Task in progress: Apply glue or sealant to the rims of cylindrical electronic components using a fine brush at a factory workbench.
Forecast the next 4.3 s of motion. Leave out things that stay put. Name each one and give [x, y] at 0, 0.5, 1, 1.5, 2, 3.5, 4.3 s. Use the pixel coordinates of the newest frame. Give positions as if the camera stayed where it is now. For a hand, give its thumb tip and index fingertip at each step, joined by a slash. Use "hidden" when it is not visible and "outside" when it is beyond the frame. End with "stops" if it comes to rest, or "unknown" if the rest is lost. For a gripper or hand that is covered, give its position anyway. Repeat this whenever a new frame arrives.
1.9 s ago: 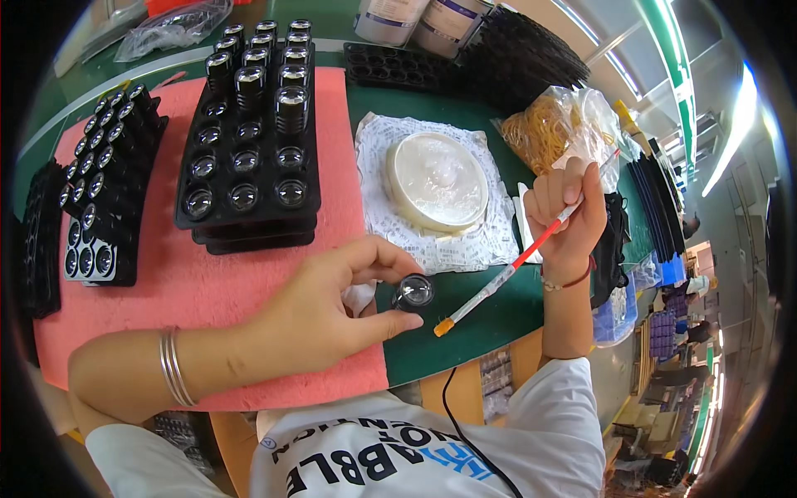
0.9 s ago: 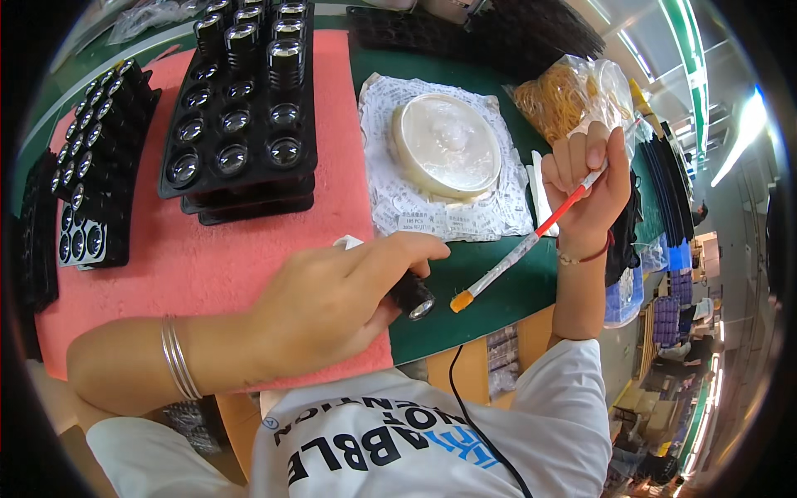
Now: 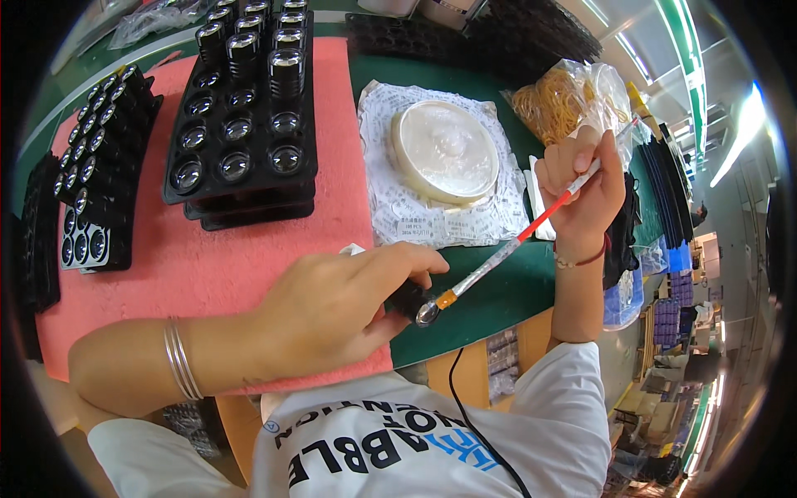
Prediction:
black cylindrical component with lens: [415, 304] [415, 303] [414, 285] [414, 291] [419, 292] [421, 323] [428, 322]
red and white fine brush: [545, 215] [558, 215] [570, 220] [572, 218] [583, 219] [530, 137] [530, 137]
white wiping tissue: [538, 199] [538, 199] [538, 199] [538, 199] [538, 199] [555, 221] [507, 193]
small white cloth wad: [352, 250] [353, 251] [364, 284] [363, 287] [367, 288] hidden hidden
left hand: [390, 314]/[433, 266] [395, 317]/[431, 272] [388, 297]/[423, 247] [380, 297]/[425, 251] [381, 300]/[428, 253] [377, 330]/[442, 232] [397, 332]/[451, 225]
right hand: [609, 130]/[587, 169] [600, 124]/[583, 162] [603, 122]/[592, 162] [603, 122]/[592, 162] [611, 124]/[601, 161] [539, 253]/[548, 247] [534, 158]/[521, 183]

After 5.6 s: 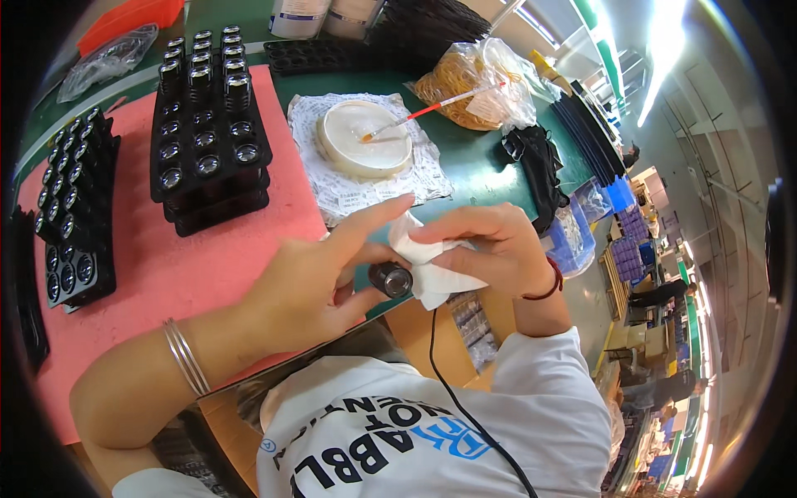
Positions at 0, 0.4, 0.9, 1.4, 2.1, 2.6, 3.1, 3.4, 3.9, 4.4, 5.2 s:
black cylindrical component with lens: [390, 279] [389, 267] [377, 246] [367, 241] [362, 245] [355, 252] [353, 250] [352, 252] [352, 254] [370, 257] [384, 258]
white wiping tissue: [433, 264] [425, 249] [432, 266] [435, 252] [420, 258] [404, 258] [396, 254] [389, 252] [386, 249] [416, 240] [437, 248]
left hand: [370, 294]/[399, 195] [369, 291]/[391, 184] [368, 266]/[380, 187] [359, 255]/[362, 221] [354, 257]/[358, 228] [348, 264]/[348, 241] [349, 265]/[347, 240] [349, 267]/[346, 241] [350, 266]/[345, 243] [357, 272]/[378, 225] [355, 276]/[392, 198]
right hand: [439, 264]/[419, 227] [427, 245]/[408, 232] [411, 265]/[423, 255] [405, 255]/[421, 233] [409, 254]/[405, 242] [396, 252]/[397, 245] [394, 247]/[386, 238] [392, 248]/[381, 240] [387, 246]/[377, 238] [428, 232]/[424, 216] [445, 234]/[445, 216]

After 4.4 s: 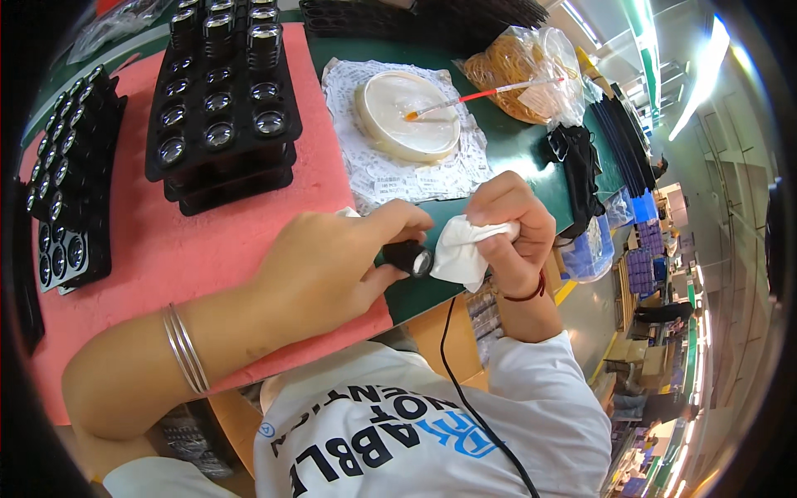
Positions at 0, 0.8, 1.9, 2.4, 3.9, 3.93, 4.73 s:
black cylindrical component with lens: [407, 258] [427, 265] [420, 253] [417, 252] [413, 283] [413, 282] [403, 281]
white wiping tissue: [466, 249] [485, 262] [479, 278] [471, 275] [456, 294] stops
small white cloth wad: [347, 213] hidden [347, 214] [347, 213] [360, 245] [361, 244] [352, 244]
left hand: [389, 272]/[422, 223] [389, 279]/[447, 198] [398, 277]/[440, 195] [397, 276]/[437, 200] [390, 300]/[440, 235] [389, 300]/[439, 235] [382, 300]/[425, 241]
right hand: [476, 238]/[476, 221] [496, 245]/[500, 225] [491, 261]/[487, 240] [475, 257]/[477, 238] [453, 276]/[457, 271] [453, 277]/[457, 272] [446, 275]/[452, 268]

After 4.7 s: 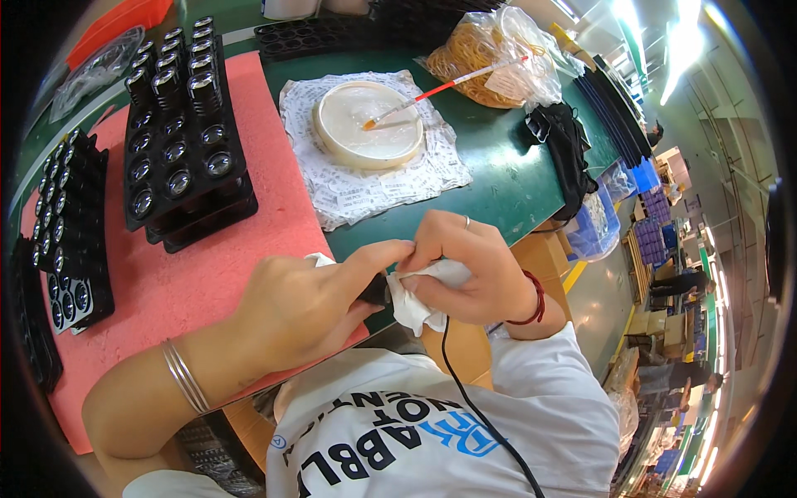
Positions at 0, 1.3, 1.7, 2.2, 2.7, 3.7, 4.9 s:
black cylindrical component with lens: [374, 290] [375, 292] [375, 294] [370, 320] [369, 303] [360, 263] [367, 261]
white wiping tissue: [421, 296] [415, 295] [414, 296] [410, 322] [414, 308] [451, 242] [457, 230]
left hand: [359, 310]/[388, 248] [354, 314]/[390, 240] [349, 315]/[391, 244] [357, 337]/[398, 226] [351, 323]/[391, 220] [349, 271]/[340, 167] [354, 281]/[349, 167]
right hand: [416, 278]/[418, 271] [409, 283]/[415, 273] [407, 285]/[403, 277] [405, 309]/[405, 308] [412, 291]/[416, 285] [458, 216]/[457, 206] [478, 200]/[474, 194]

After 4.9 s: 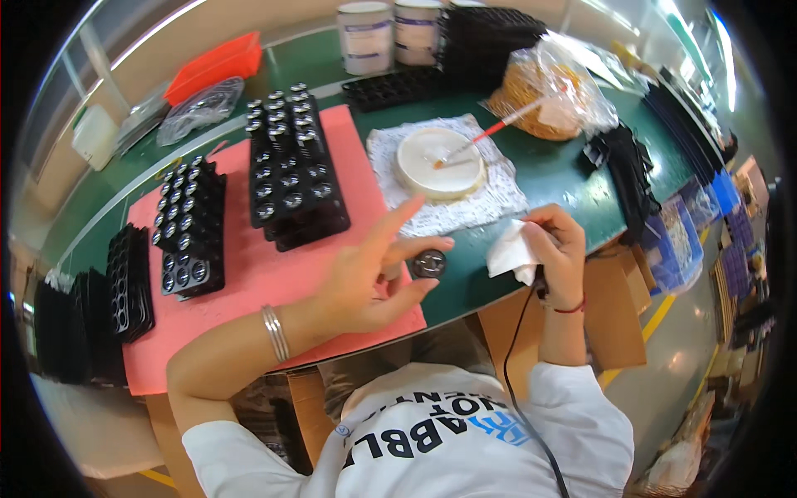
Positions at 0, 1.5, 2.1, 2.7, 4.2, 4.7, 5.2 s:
black cylindrical component with lens: [428, 264] [157, 259] [177, 264] [175, 266] hidden hidden hidden
white wiping tissue: [514, 251] hidden hidden hidden [534, 157] stops
small white cloth wad: hidden hidden hidden hidden hidden [484, 196] [526, 175]
left hand: [420, 281]/[415, 195] [162, 257]/[134, 238] [182, 256]/[142, 234] [181, 254]/[145, 231] [167, 260]/[140, 233] [511, 251]/[520, 214] [550, 228]/[549, 192]
right hand: [531, 225]/[528, 220] [515, 123]/[511, 121] [515, 126]/[509, 125] [513, 128]/[507, 130] [515, 125]/[510, 122] [528, 109]/[527, 109] [545, 92]/[543, 96]

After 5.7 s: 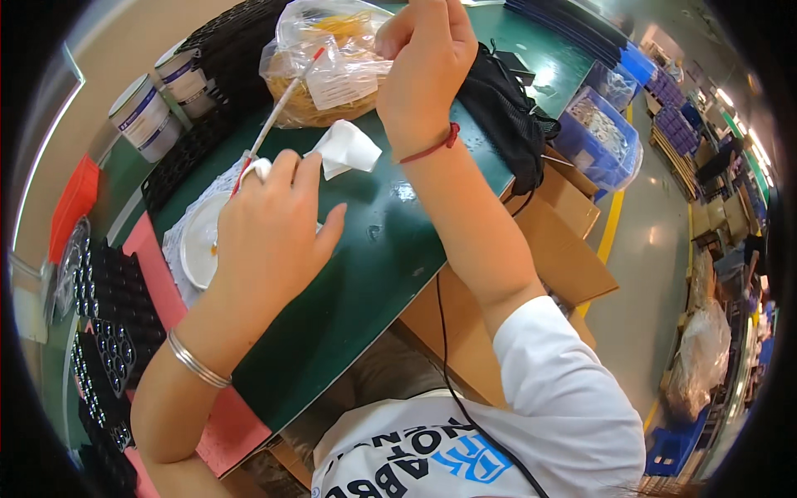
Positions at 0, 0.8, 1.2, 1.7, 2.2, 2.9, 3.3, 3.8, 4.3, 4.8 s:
white wiping tissue: [346, 148] [353, 177] [351, 189] [343, 188] [332, 190] [332, 190] [332, 190] [343, 185] [254, 206] [263, 330]
small white cloth wad: [257, 171] [278, 123] [270, 132] [265, 138] [273, 249] [237, 342] [251, 252] [274, 174] [102, 263] [157, 376]
left hand: [333, 209]/[317, 164] [329, 163]/[326, 158] [328, 175]/[319, 171] [327, 186]/[318, 154] [315, 265]/[314, 218] [191, 291]/[289, 301] [306, 308]/[301, 297] [325, 210]/[314, 199] [180, 246]/[174, 213] [210, 379]/[204, 359]
right hand: outside [363, 5]/[341, 21] [360, 8]/[342, 24] [343, 20]/[330, 30] [340, 18]/[326, 35] [306, 47]/[300, 66] [308, 47]/[301, 65] [311, 49]/[303, 62] [278, 88]/[228, 157] [292, 318]/[213, 279]

